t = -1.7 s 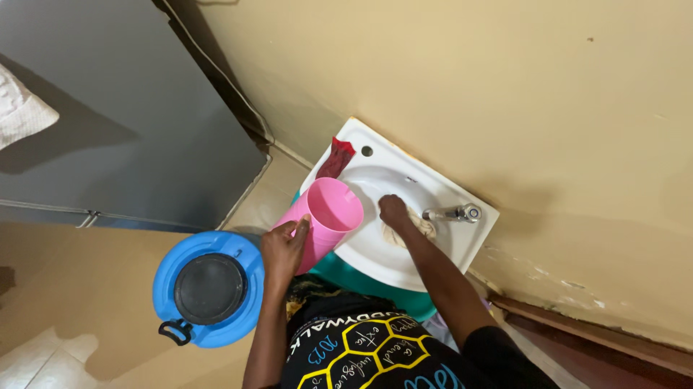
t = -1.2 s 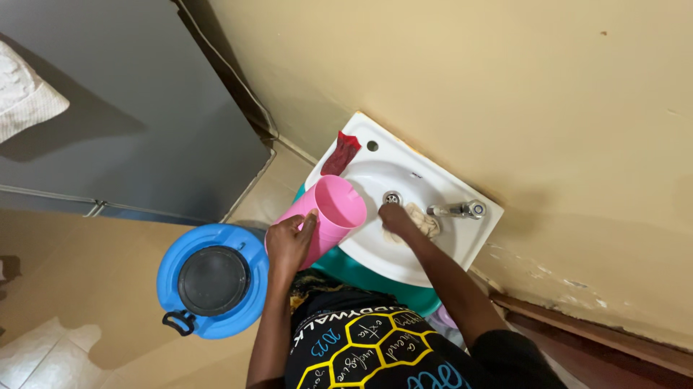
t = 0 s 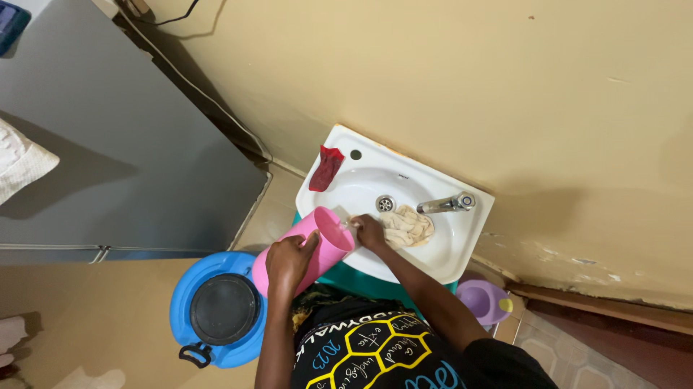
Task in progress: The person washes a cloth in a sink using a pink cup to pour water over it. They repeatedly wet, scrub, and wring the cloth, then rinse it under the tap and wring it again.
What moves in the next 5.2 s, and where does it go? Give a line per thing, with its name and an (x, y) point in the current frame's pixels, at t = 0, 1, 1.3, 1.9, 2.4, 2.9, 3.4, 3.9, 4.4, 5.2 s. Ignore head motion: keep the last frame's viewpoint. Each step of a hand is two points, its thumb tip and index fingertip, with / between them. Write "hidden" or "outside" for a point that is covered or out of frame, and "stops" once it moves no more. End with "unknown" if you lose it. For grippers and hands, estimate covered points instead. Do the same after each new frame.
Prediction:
pink plastic jug: (313, 249) (312, 234) (311, 232) (315, 233) (320, 234) stops
beige cloth: (405, 227) (408, 213) (425, 226) (408, 220) (402, 226) (404, 223) (403, 222) (400, 224) (400, 220) (403, 229)
left hand: (318, 233)/(305, 253) (304, 227)/(297, 247) (304, 227)/(299, 242) (305, 228)/(300, 240) (308, 230)/(303, 243) (309, 229)/(302, 243) (308, 231)/(304, 243) (312, 233)/(307, 244) (316, 234)/(308, 247) (312, 233)/(303, 250)
right hand: (358, 226)/(352, 217) (358, 198)/(368, 177) (384, 215)/(401, 197) (369, 220)/(370, 199) (357, 236)/(363, 214) (351, 227)/(364, 203) (350, 231)/(361, 212) (350, 230)/(355, 211) (349, 217)/(358, 191) (345, 233)/(348, 212)

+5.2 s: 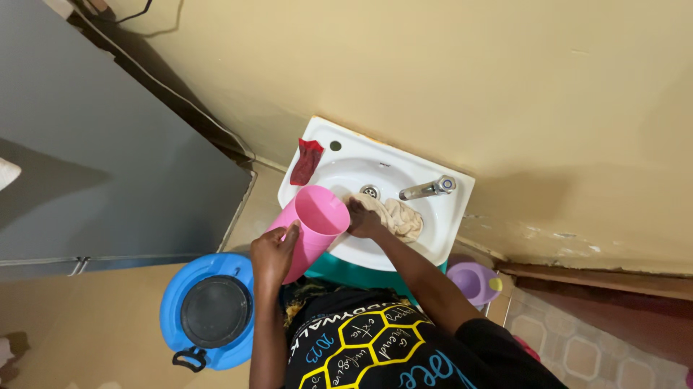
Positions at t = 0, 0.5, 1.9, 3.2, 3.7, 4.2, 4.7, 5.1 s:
pink plastic jug: (310, 228) (302, 232) (318, 234) (347, 235) (346, 238) (360, 236) (369, 223) (366, 226)
beige cloth: (396, 218) (389, 217) (390, 220) (395, 221) (393, 220) (410, 215) (405, 205) (402, 204)
left hand: (298, 223)/(290, 241) (288, 224)/(286, 236) (304, 229)/(297, 247) (332, 224)/(325, 231) (335, 223)/(326, 233) (353, 218)/(329, 240) (361, 203)/(336, 225) (360, 203)/(336, 224)
right hand: (338, 223)/(341, 203) (326, 226)/(323, 212) (386, 187)/(408, 164) (404, 229)/(424, 213) (408, 222)/(412, 210) (424, 198)/(430, 185) (425, 183)/(428, 178) (414, 188)/(419, 178)

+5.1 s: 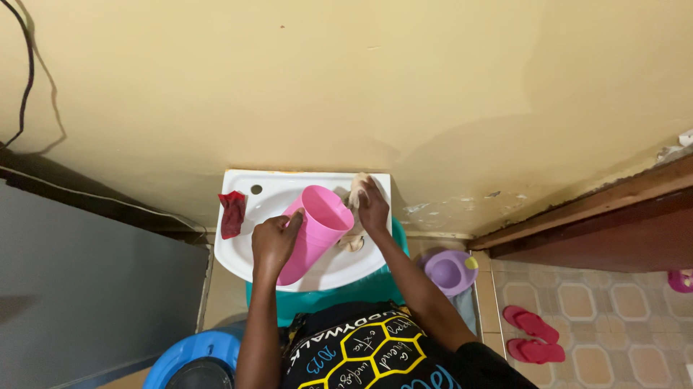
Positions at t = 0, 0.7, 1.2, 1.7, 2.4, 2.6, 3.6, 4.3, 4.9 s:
pink plastic jug: (315, 230) (316, 216) (317, 212) (312, 219) (287, 228) (283, 229) (270, 233) (273, 253) (294, 263)
beige cloth: (356, 210) (348, 232) (348, 232) (348, 234) (325, 222) (338, 225) (336, 235) (335, 244) (352, 230)
left hand: (302, 211)/(290, 238) (318, 188)/(305, 212) (322, 183)/(308, 206) (299, 195)/(287, 224) (263, 213)/(262, 236) (258, 218)/(259, 230) (242, 237)/(247, 249) (248, 254)/(251, 258) (269, 263)/(267, 277)
right hand: (361, 191)/(363, 182) (352, 200)/(354, 184) (353, 202)/(355, 186) (349, 200)/(347, 191) (328, 221)/(323, 216) (319, 238)/(314, 234) (341, 252)/(342, 241) (332, 239)/(333, 237) (338, 255)/(354, 240)

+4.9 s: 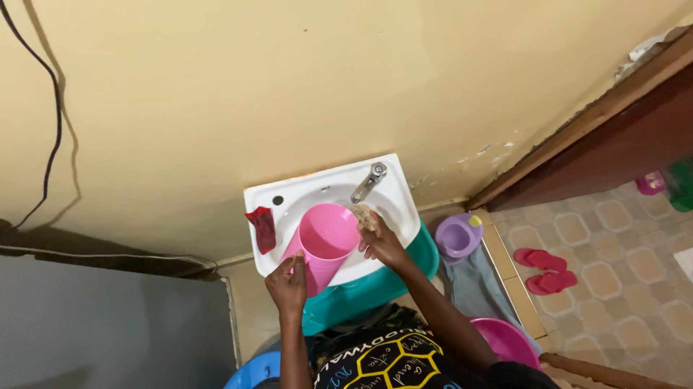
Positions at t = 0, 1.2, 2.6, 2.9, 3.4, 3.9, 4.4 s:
pink plastic jug: (322, 245) (540, 302) (553, 376) (530, 363) (489, 340) (473, 340) (462, 353)
left hand: (299, 252)/(300, 266) (410, 276)/(389, 291) (474, 344)/(462, 345) (454, 356)/(448, 354) (440, 357)/(436, 355) (439, 351)/(436, 345) (430, 350)/(428, 342)
right hand: (359, 228)/(369, 212) (453, 296)/(450, 285) outside outside/(495, 387) (458, 364)/(467, 362) (463, 365)/(458, 359) (428, 371)/(432, 371)

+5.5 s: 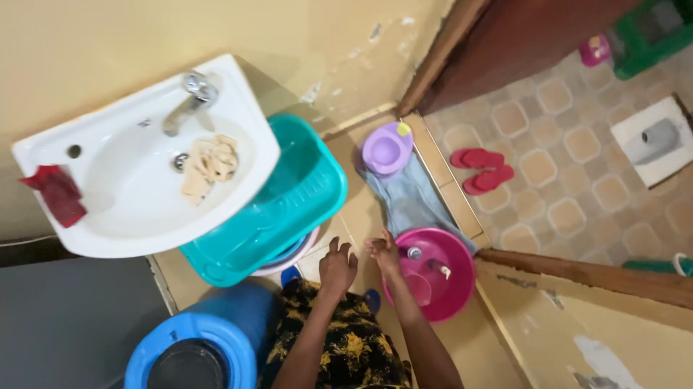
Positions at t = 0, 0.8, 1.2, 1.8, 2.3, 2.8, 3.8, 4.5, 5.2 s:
beige cloth: (209, 166) (209, 166) (209, 166) (193, 133) (161, 101) (77, 61) (150, 102) (151, 86) (139, 87)
left hand: (352, 255)/(348, 245) (232, 224)/(224, 215) (171, 204)/(165, 199) (158, 170)/(153, 168) (167, 121)/(112, 109) (128, 88)/(89, 74) (113, 108)/(128, 96) (100, 94)/(150, 89) (137, 85)/(153, 82)
right hand: (373, 238)/(382, 225) (259, 191)/(265, 166) (197, 154)/(198, 129) (198, 122)/(199, 111) (133, 78)/(138, 68) outside (111, 69)/(110, 97) (132, 90)/(131, 72) (126, 107)/(119, 85)

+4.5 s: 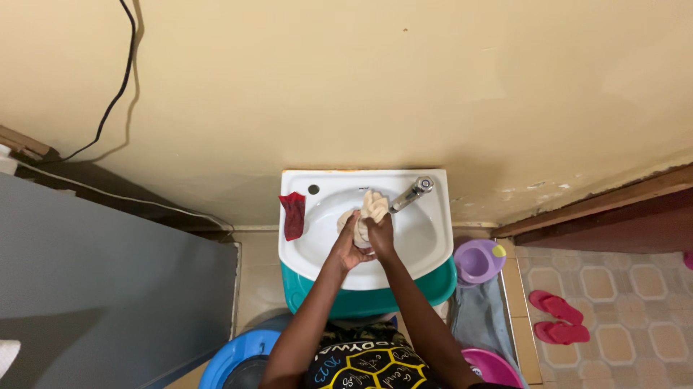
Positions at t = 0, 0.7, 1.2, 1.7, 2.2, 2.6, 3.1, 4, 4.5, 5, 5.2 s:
left hand: (354, 213)/(368, 219) (373, 221)/(375, 220) (380, 226)/(383, 225) (384, 238)/(364, 213) (384, 241)/(337, 221) (378, 241)/(339, 221) (372, 234)/(351, 226) (376, 230)/(369, 215) (380, 231)/(381, 225) (379, 230)/(378, 224) (376, 235)/(369, 224)
right hand: (367, 220)/(370, 207) (365, 234)/(365, 214) (384, 208)/(362, 207) (367, 229)/(360, 197) (351, 230)/(355, 217) (350, 222)/(357, 214) (347, 221)/(361, 208) (370, 202)/(363, 189) (385, 203)/(358, 183) (364, 222)/(355, 196) (355, 227)/(347, 208)

